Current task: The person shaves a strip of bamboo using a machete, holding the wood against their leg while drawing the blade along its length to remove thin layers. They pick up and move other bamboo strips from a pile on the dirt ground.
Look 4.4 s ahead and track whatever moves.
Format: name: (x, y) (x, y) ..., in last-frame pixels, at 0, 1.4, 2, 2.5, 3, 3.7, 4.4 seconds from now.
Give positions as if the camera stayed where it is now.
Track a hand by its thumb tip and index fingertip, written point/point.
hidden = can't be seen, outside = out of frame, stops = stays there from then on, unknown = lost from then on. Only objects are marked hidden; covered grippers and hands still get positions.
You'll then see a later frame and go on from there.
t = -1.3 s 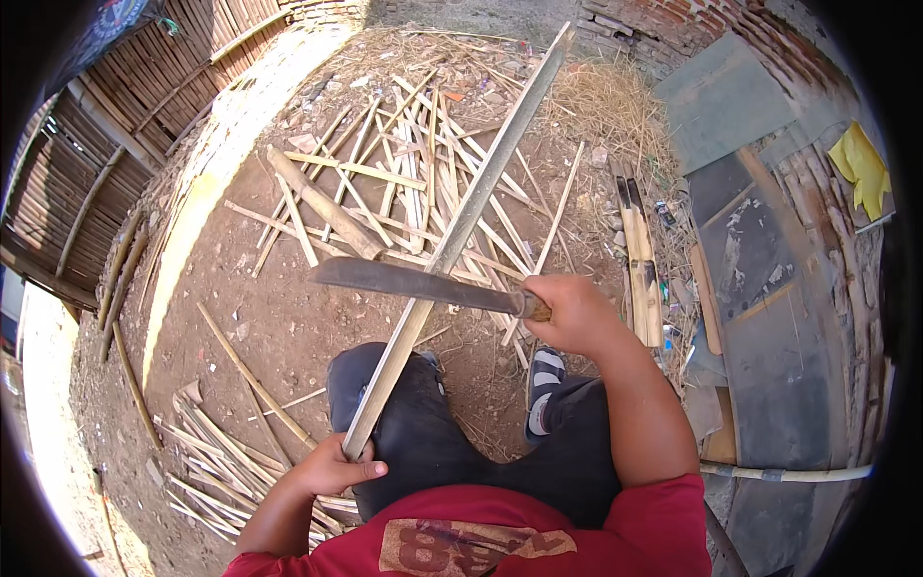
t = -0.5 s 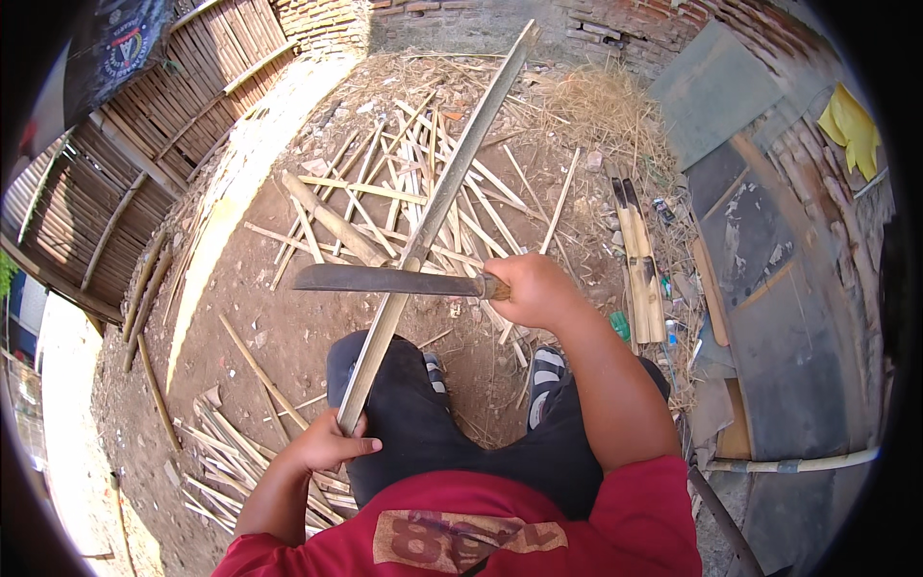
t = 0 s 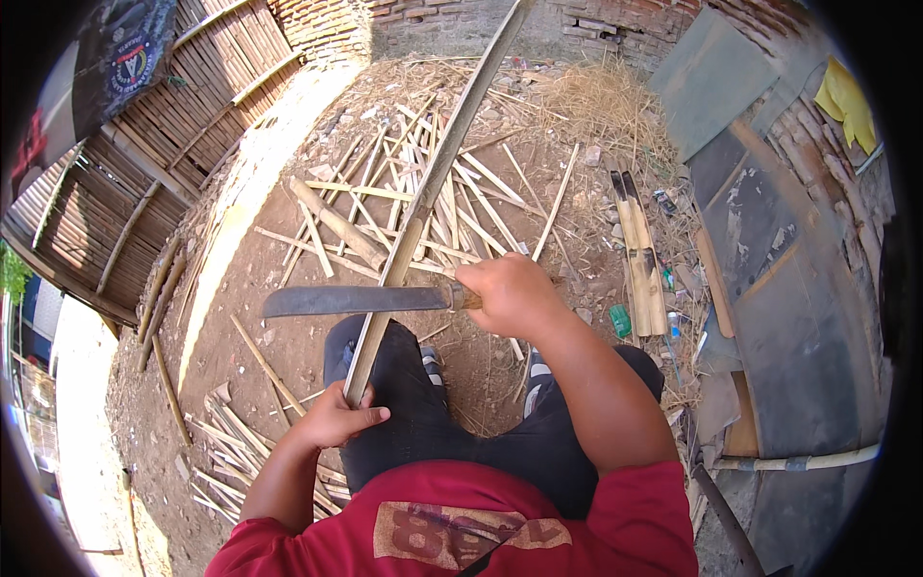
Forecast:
long split bamboo strip: (421, 212) (461, 248) (450, 249) (453, 258) (491, 272) (487, 266) (455, 264)
machete with wooden handle: (375, 299) (399, 312) (459, 198) (454, 200) (603, 143) (590, 148) (516, 161)
left hand: (390, 418)/(358, 416) (395, 433)/(366, 428) (374, 453)/(350, 439) (367, 459)/(345, 451) (373, 461)/(363, 457) (357, 421)/(336, 411) (353, 425)/(333, 428)
right hand: (472, 304)/(470, 284) (488, 296)/(487, 285) (529, 264)/(535, 246) (525, 257)/(537, 246) (551, 210)/(556, 216) (547, 211)/(546, 214) (543, 241)/(561, 228)

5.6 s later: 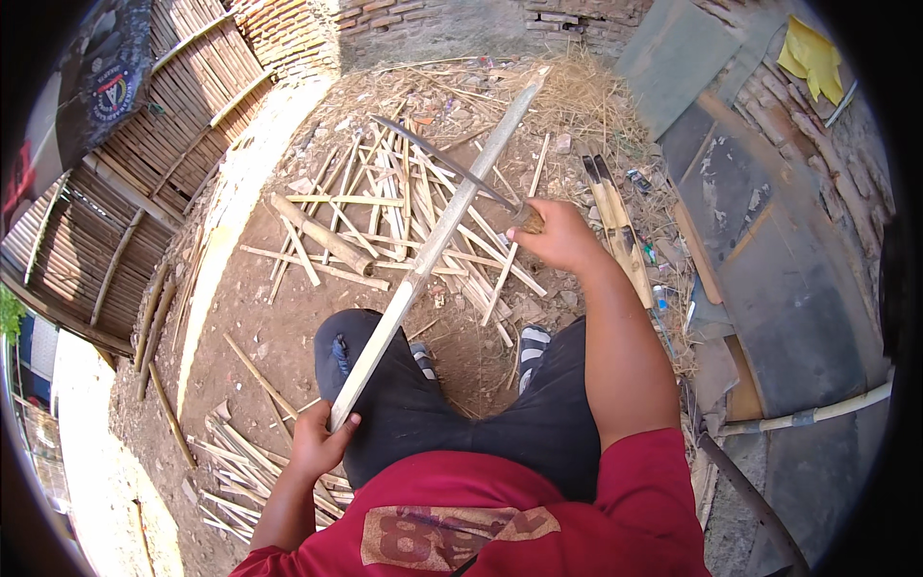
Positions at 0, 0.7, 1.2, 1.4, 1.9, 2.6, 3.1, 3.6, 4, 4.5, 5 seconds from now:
long split bamboo strip: (434, 247) (446, 248) (451, 259) (451, 257) (458, 262) (455, 256) (454, 257) (446, 260) (439, 251) (448, 254) (450, 260)
machete with wooden handle: (461, 170) (431, 210) (478, 172) (423, 217) (436, 212) (412, 244) (462, 182) (492, 155) (406, 264) (461, 179) (434, 225)
right hand: (514, 233)/(523, 204) (500, 254)/(502, 226) (521, 232)/(532, 204) (497, 259)/(498, 227) (506, 253)/(506, 226) (489, 272)/(489, 239) (517, 240)/(524, 213) (532, 220)/(545, 191) (488, 276)/(488, 249) (516, 240)/(526, 208) (503, 265)/(506, 239)

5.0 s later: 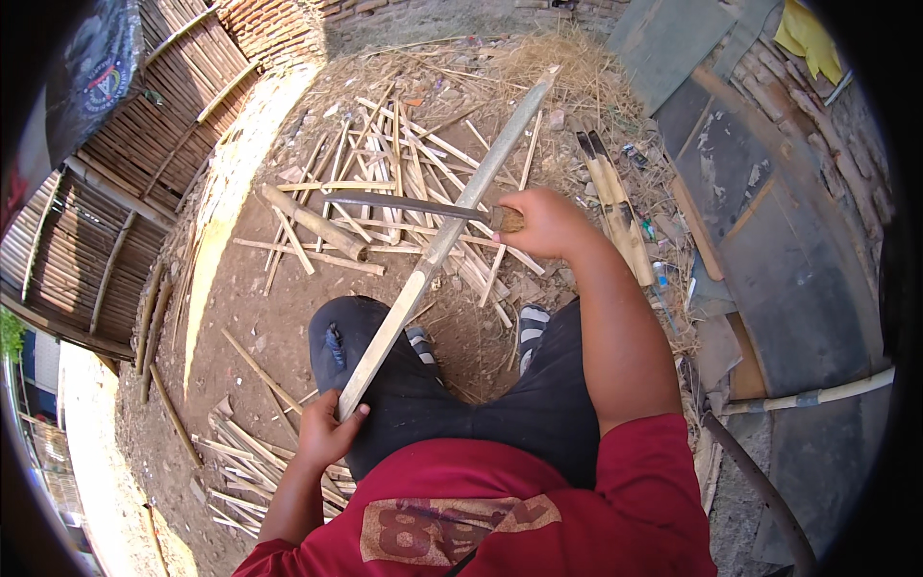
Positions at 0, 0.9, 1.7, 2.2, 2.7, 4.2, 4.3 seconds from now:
machete with wooden handle: (424, 205) (419, 204) (496, 127) (411, 220) (431, 188) (412, 225) (407, 236)
right hand: (498, 243)/(500, 216) (499, 238)/(495, 204) (530, 196)/(545, 175) (495, 249)/(490, 223) (498, 231)/(501, 200) (497, 240)/(498, 210) (498, 244)/(497, 216)

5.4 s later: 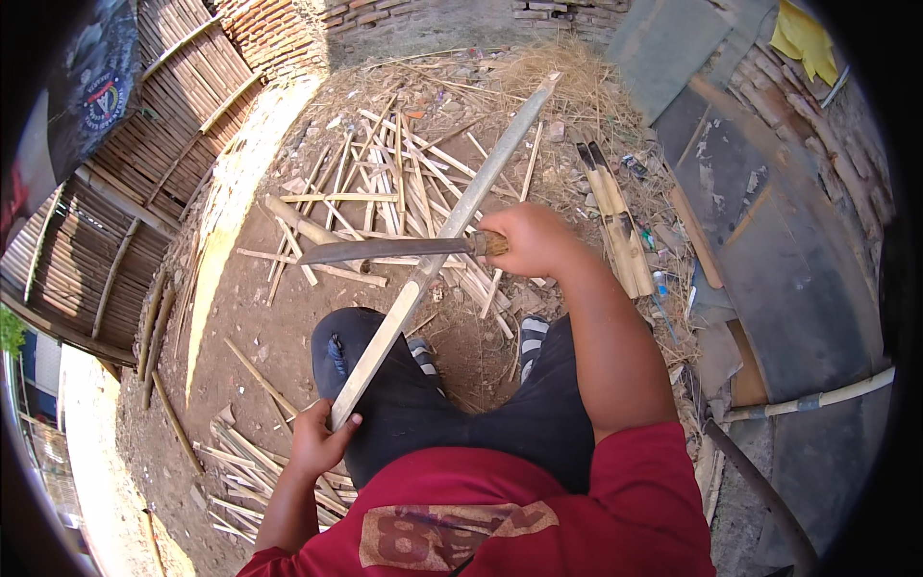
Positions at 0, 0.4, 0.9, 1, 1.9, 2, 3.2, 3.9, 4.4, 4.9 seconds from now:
machete with wooden handle: (404, 247) (454, 163) (485, 148) (460, 158) (434, 206) (435, 206) (429, 218) (421, 238) (422, 230) (411, 228)
right hand: (490, 258)/(496, 236) (507, 226)/(518, 195) (524, 214)/(536, 188) (516, 225)/(523, 197) (502, 247)/(508, 219) (502, 246)/(509, 223) (499, 255)/(496, 225) (501, 256)/(498, 222) (508, 247)/(506, 217) (499, 239)/(502, 214)

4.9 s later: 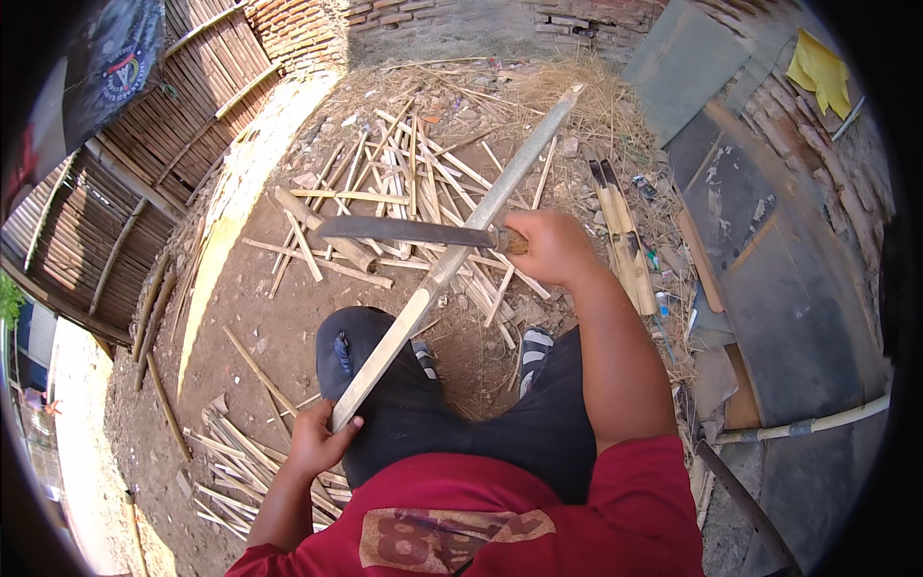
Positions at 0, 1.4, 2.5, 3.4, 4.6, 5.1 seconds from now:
machete with wooden handle: (424, 232) (492, 161) (463, 183) (461, 197) (443, 220) (443, 215)
right hand: (510, 249)/(514, 224) (532, 228)/(544, 201) (521, 237)/(526, 210) (519, 245)/(525, 217) (508, 256)/(515, 238) (513, 251)/(514, 222)

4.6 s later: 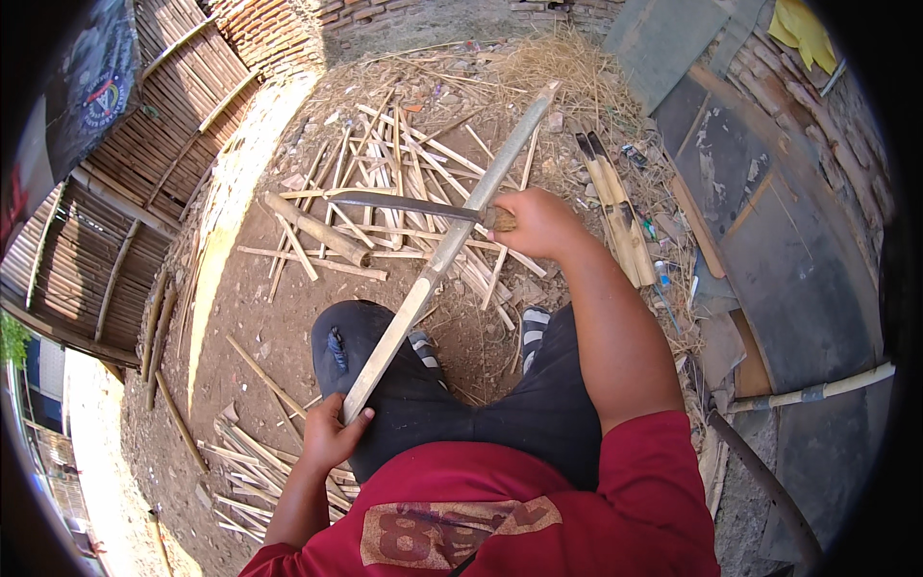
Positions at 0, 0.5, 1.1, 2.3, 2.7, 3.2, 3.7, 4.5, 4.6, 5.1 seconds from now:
machete with wooden handle: (424, 206) (424, 202) (448, 169) (445, 182) (462, 161) (432, 198) (425, 209) (449, 181) (448, 188) (438, 199)
right hand: (494, 236)/(499, 217) (498, 231)/(497, 202) (505, 219)/(512, 192) (509, 225)/(509, 196) (512, 216)/(513, 183) (495, 232)/(499, 203) (502, 239)/(494, 204) (506, 229)/(515, 199) (507, 231)/(514, 201) (502, 237)/(501, 206)

